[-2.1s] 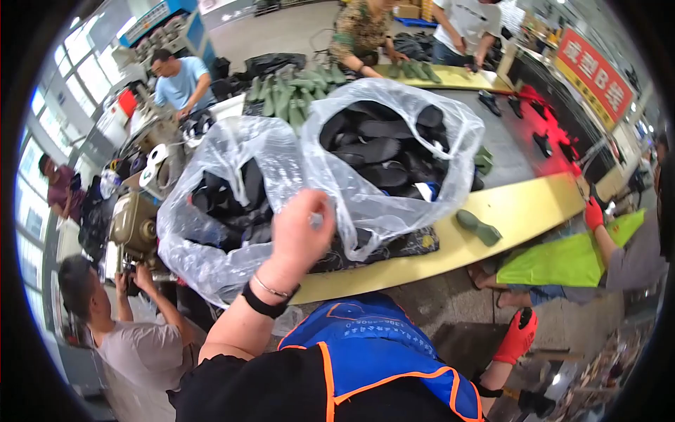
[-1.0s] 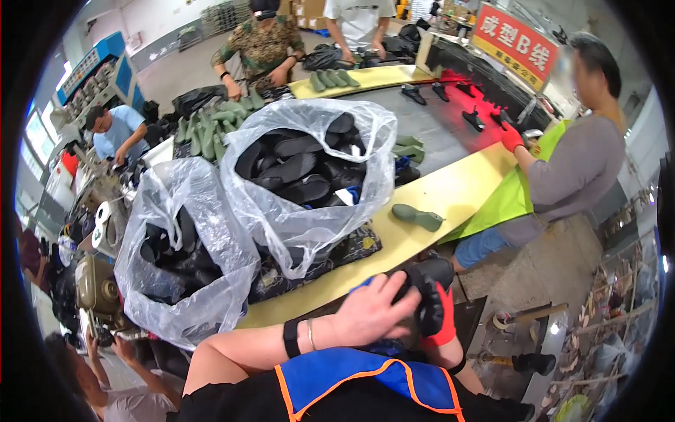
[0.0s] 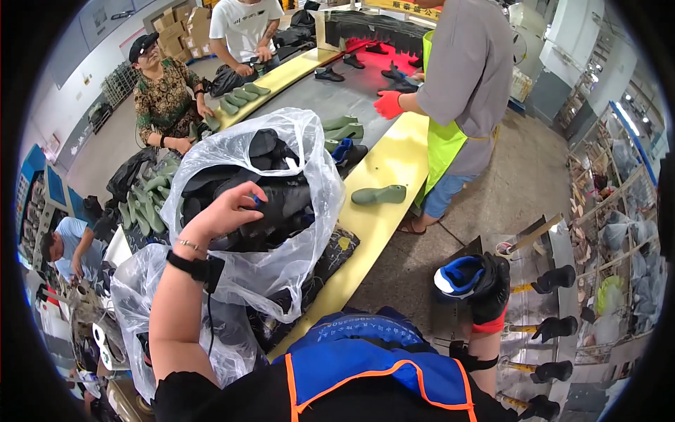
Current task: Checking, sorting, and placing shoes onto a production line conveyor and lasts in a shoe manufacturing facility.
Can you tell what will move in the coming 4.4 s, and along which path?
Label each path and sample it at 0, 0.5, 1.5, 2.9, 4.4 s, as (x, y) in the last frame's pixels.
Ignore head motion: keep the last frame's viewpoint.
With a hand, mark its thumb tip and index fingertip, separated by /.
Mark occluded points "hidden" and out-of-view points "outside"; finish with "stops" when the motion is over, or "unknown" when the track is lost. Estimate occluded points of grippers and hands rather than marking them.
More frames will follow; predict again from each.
black shoe with blue lining: (466, 276) (502, 274) (446, 277) (378, 272) (384, 269)
black shoe with blue lining: (272, 203) (444, 234) (415, 252) (350, 235) (357, 243)
black shoe with blue lining: (540, 408) (540, 408) (540, 408) (540, 408) (532, 393)
left hand: (261, 222)/(266, 205) (409, 270)/(444, 270) (409, 299)/(410, 290) (340, 279)/(340, 261) (352, 292)/(350, 278)
right hand: (506, 270)/(492, 255) (505, 255)/(488, 244) (448, 308)/(444, 304) (502, 325)/(510, 321) (561, 384)/(572, 384)

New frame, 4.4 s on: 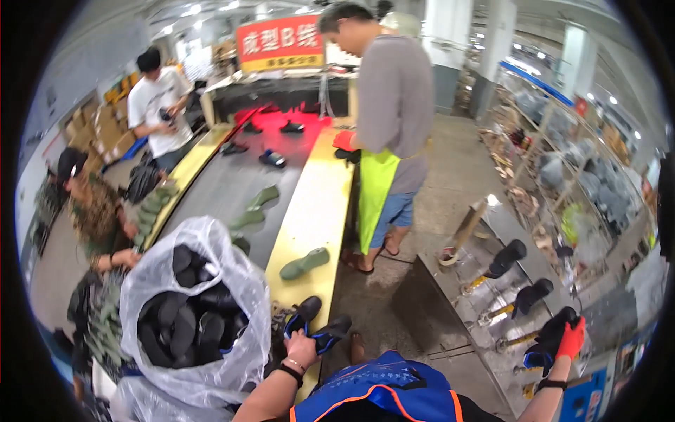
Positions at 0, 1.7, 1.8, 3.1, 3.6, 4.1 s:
black shoe with blue lining: (331, 333) (332, 325) (330, 330) (569, 355) stops
black shoe with blue lining: (303, 315) (306, 321) (304, 322) (410, 325) (406, 347) (437, 337)
left hand: (319, 359)/(312, 348) (317, 355)/(314, 354) (316, 354)/(314, 352) (396, 362)/(398, 347) (402, 382)/(414, 379) (400, 370)/(410, 367)
right hand: (569, 324)/(580, 317) (347, 306)/(348, 302) (346, 314)/(348, 308) (545, 357)/(553, 351) (407, 357)/(414, 327) (456, 331)/(460, 316)

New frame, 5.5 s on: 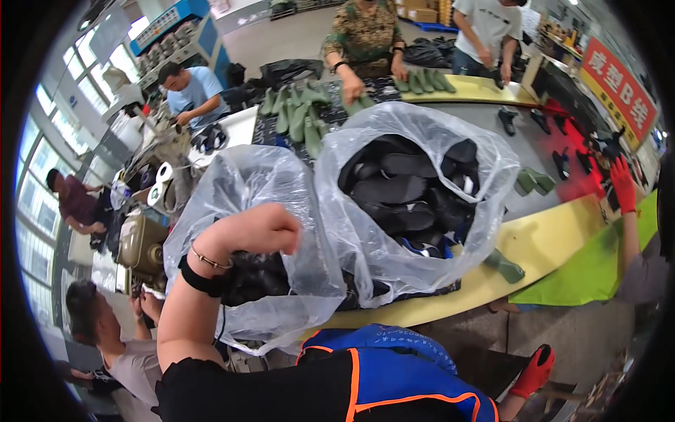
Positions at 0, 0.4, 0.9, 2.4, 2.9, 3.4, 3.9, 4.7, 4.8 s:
black shoe with blue lining: hidden (217, 199) (217, 205) (529, 365) (503, 363) (496, 365) (496, 358) (506, 362) (513, 359)
black shoe with blue lining: hidden hidden hidden hidden hidden hidden (442, 209) (482, 191) (502, 247)
left hand: (287, 249)/(293, 251) (219, 207)/(216, 186) (272, 223)/(261, 225) (455, 221)/(454, 220) (462, 244)/(464, 241) (460, 252)/(470, 247) (459, 246)/(472, 236) (456, 205)/(466, 191) (480, 258)/(486, 249)
right hand: (540, 351)/(547, 348) (532, 307)/(539, 299) (518, 322)/(523, 317) (507, 385)/(527, 384) (492, 380)/(508, 377) (492, 378)/(503, 374) (491, 368)/(503, 365) (495, 370)/(521, 361) (490, 372)/(523, 364)

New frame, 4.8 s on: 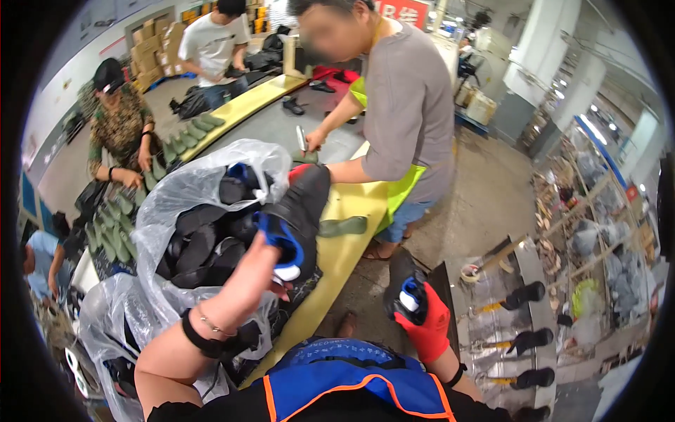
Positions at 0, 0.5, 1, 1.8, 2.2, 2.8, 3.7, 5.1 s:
black shoe with blue lining: (532, 340) (532, 340) (532, 340) (532, 340) (532, 340) (532, 340) (532, 340) (523, 307)
black shoe with blue lining: (406, 287) (393, 352) (432, 323) (421, 329) (420, 312) (395, 315) (392, 331) (326, 288)
black shoe with blue lining: (295, 224) (368, 346) (384, 280) (404, 279) (397, 277) (383, 333) (388, 300) (298, 269)
left hand: (279, 249)/(287, 236) (383, 325)/(370, 319) (369, 324)/(394, 298) (386, 333)/(392, 322) (381, 328)/(385, 323) (373, 332)/(373, 324) (353, 322)/(355, 322) (298, 314)/(296, 301)
right hand: (398, 311)/(419, 282) (390, 365)/(393, 334) (401, 342)/(423, 316) (425, 329)/(424, 315) (407, 335)/(407, 336) (430, 306)/(439, 293) (394, 325)/(400, 315) (536, 291)/(549, 290)

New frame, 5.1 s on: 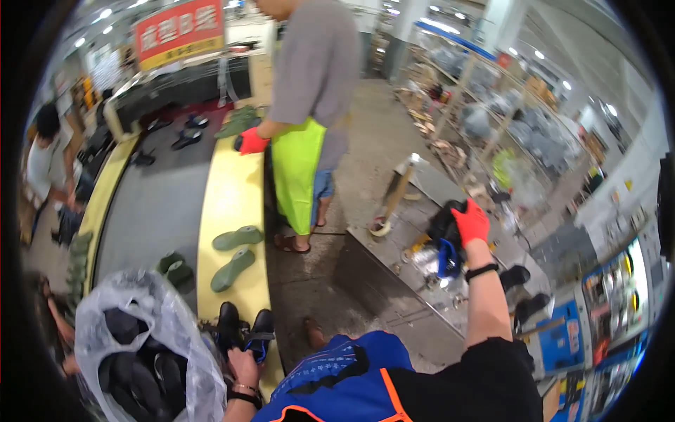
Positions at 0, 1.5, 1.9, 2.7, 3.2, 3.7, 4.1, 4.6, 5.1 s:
black shoe with blue lining: (450, 241) (85, 237) (85, 237) hidden hidden hidden hidden hidden hidden
black shoe with blue lining: (443, 219) (181, 223) stops
black shoe with blue lining: (259, 334) (267, 334) (261, 335) (419, 278) (476, 251) (481, 255) stops
black shoe with blue lining: (229, 329) (229, 329) (221, 328) (343, 339) (346, 340) (365, 333) (375, 319) (438, 220) hidden
left hand: (261, 366)/(249, 357) (274, 361)/(266, 361) (274, 362)/(260, 356) (323, 364)/(332, 339) (315, 356)/(316, 343) (354, 367)/(358, 363) (340, 360)/(344, 356) (304, 352)/(304, 342) outside
right hand: (456, 211)/(469, 201) (210, 261)/(211, 262) (279, 344)/(280, 333) (440, 277)/(449, 261) (460, 265)/(465, 252) (352, 333)/(353, 293) (361, 301)/(352, 286) (428, 234)/(428, 224) (417, 223)/(425, 210)

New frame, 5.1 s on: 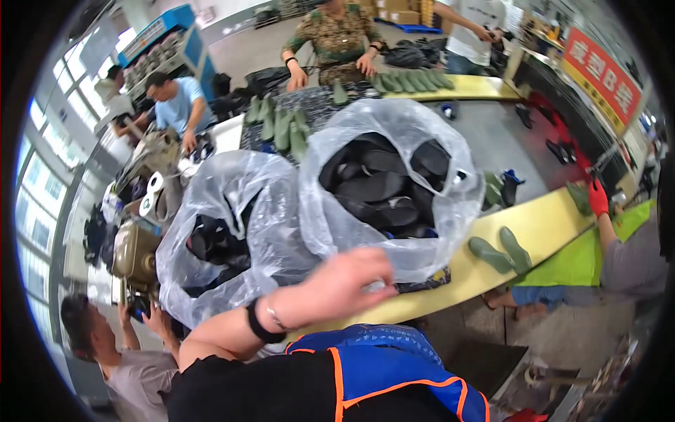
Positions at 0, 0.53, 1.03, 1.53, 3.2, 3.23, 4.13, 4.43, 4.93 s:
black shoe with blue lining: hidden hidden (213, 262) (432, 257) (498, 346) (498, 346) (464, 387) (463, 382) (511, 339)
black shoe with blue lining: hidden hidden hidden hidden (368, 179) (367, 175) (455, 370) (456, 365) (521, 286)
left hand: (388, 293)/(383, 285) (222, 219)/(219, 208) (186, 271)/(188, 255) (408, 273)/(414, 244) (343, 199)/(342, 169) (344, 191)/(340, 161) (445, 377)/(456, 375) (443, 385)/(439, 375) (478, 334)/(480, 326)
right hand: (538, 410)/(548, 414) (508, 315)/(517, 305) (483, 304)/(492, 293) (439, 332)/(459, 308) (500, 359)/(500, 353) (500, 359)/(501, 352) (445, 385)/(476, 379) (457, 383)/(481, 379) (487, 379)/(491, 373)

